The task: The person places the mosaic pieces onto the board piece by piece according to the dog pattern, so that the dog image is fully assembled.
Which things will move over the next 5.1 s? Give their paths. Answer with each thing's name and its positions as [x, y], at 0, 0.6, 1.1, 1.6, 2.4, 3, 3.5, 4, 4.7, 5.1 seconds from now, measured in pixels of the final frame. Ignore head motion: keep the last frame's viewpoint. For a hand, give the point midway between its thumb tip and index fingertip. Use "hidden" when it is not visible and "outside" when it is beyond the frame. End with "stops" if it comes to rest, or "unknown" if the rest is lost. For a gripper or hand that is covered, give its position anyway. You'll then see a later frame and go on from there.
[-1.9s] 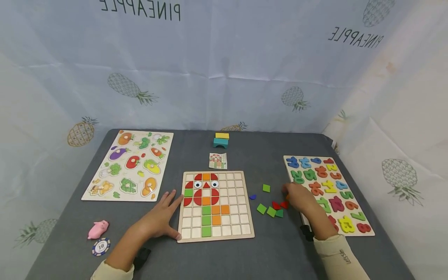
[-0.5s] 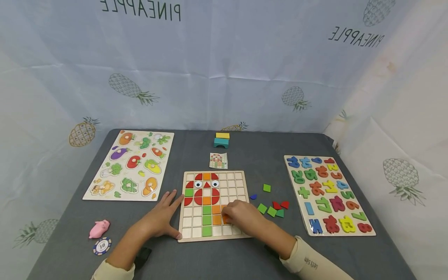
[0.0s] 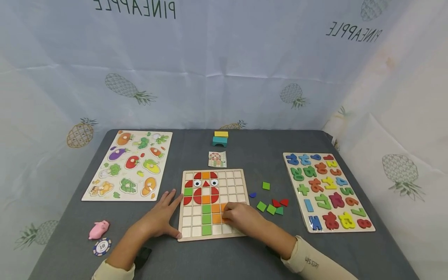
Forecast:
dark green quarter-circle tile: [279, 211] [279, 212] [279, 213] [265, 212] [234, 209] stops
green square tile: [266, 186] [266, 186] [266, 186] [266, 186] [266, 186] [265, 186] [240, 216] [235, 218] stops
green square tile: [262, 206] [262, 206] [262, 206] [262, 206] [262, 206] [262, 206] [262, 206] [262, 206] [259, 207] [241, 229]
right hand: [223, 224] [275, 212] [281, 216] [264, 216] [232, 209] [263, 189] [239, 219] [234, 223] [259, 212] [240, 234]

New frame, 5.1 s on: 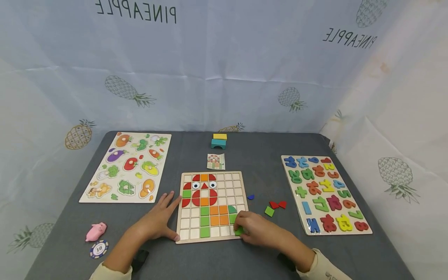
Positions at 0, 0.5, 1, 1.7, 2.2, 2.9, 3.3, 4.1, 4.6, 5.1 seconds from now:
red quarter-circle tile: [274, 205] [274, 205] [274, 205] [273, 203] [273, 202] [222, 183] stops
green square tile: [270, 212] [270, 212] [270, 212] [270, 212] [270, 212] hidden hidden [269, 211] [258, 205] [221, 190]
right hand: [238, 236] [234, 237] [234, 236] [259, 208] [271, 206] [218, 183] [218, 186] [262, 205] [256, 208] [220, 190]

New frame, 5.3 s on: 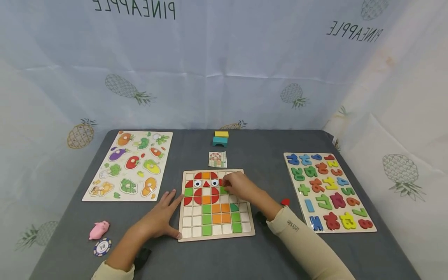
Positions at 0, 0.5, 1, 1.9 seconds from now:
red quarter-circle tile: [286, 202] [286, 202] [268, 200] [235, 194]
right hand: [222, 190] [228, 198] [274, 201] [235, 195]

